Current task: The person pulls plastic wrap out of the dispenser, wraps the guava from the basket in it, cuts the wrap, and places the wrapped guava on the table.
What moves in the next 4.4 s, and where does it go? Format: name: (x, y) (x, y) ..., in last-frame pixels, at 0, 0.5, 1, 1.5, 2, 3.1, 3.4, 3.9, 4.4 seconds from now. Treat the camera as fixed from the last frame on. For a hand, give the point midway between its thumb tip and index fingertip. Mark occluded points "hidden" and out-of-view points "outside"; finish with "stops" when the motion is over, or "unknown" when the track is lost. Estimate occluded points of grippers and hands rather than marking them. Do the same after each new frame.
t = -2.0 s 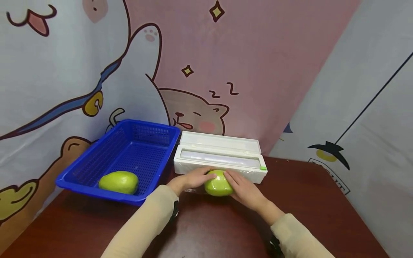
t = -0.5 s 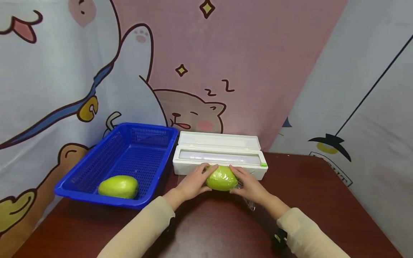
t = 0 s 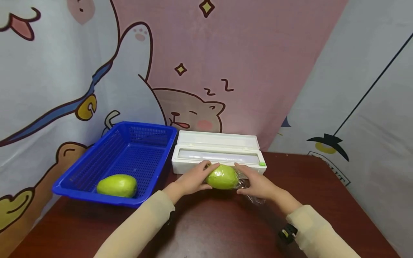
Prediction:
clear plastic wrap sheet: (229, 178) (222, 174) stops
right hand: (240, 177) (236, 188) (236, 178) (236, 176) stops

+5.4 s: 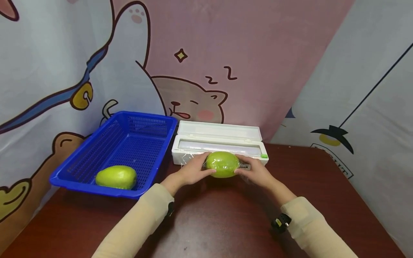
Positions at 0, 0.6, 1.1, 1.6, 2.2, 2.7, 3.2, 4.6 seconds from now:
clear plastic wrap sheet: (223, 164) (223, 166) (223, 166) (223, 168) (222, 169) (222, 170) (222, 170) (230, 173)
right hand: (239, 164) (238, 165) (237, 166) (236, 167) (236, 168) (236, 168) (236, 168) (264, 158)

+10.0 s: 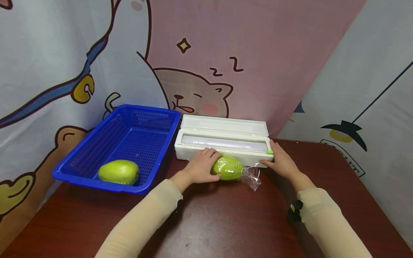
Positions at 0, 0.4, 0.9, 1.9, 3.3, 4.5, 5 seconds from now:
green guava: (227, 168) (227, 169) (227, 170) (238, 168) stops
clear plastic wrap sheet: (235, 171) (235, 171) (235, 172) (254, 168) stops
small green cutter slider: (270, 152) (270, 152) (270, 152) (270, 152) (270, 152) (265, 152) (257, 151)
left hand: (227, 166) (227, 166) (226, 165) (270, 147) (271, 153) (268, 153) (258, 152)

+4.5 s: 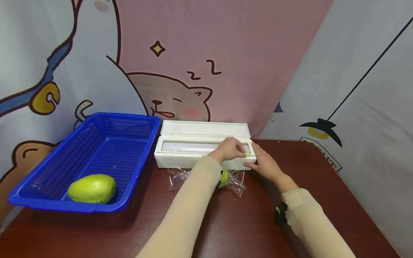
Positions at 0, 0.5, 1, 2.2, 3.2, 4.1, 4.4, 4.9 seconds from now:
small green cutter slider: (248, 154) (239, 154) (238, 153) (217, 153) (196, 153) (168, 151) stops
left hand: (250, 155) (241, 155) (240, 155) (219, 155) (199, 154) (171, 153) (167, 152) (167, 153)

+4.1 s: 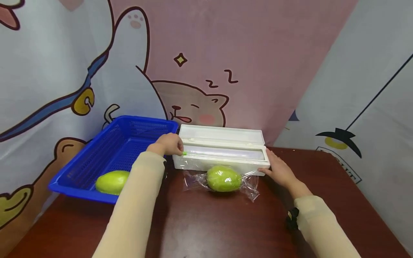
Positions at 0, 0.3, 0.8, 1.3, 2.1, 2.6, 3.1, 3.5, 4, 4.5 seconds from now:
green guava: (224, 179) (224, 179) (224, 179) (224, 179) (224, 179) (224, 179) (224, 179) (224, 179) (224, 179) (237, 184)
clear plastic wrap sheet: (224, 178) (224, 178) (224, 178) (224, 178) (224, 178) (224, 178) (224, 178) (224, 178) (240, 184) (247, 189)
white plastic wrap dispenser: (221, 150) (221, 150) (221, 150) (227, 151) (232, 152) stops
small green cutter slider: (185, 153) (184, 153) (183, 153) (188, 154) (193, 154) (189, 153) hidden hidden hidden (191, 153)
left hand: (188, 154) (185, 154) (184, 154) (189, 154) (196, 155) (193, 154) (201, 151) (216, 162) (217, 158) (226, 161)
right hand: (267, 160) (268, 160) (268, 160) (273, 161) (278, 161) (279, 161) (283, 163) (278, 169) (279, 171) (280, 177)

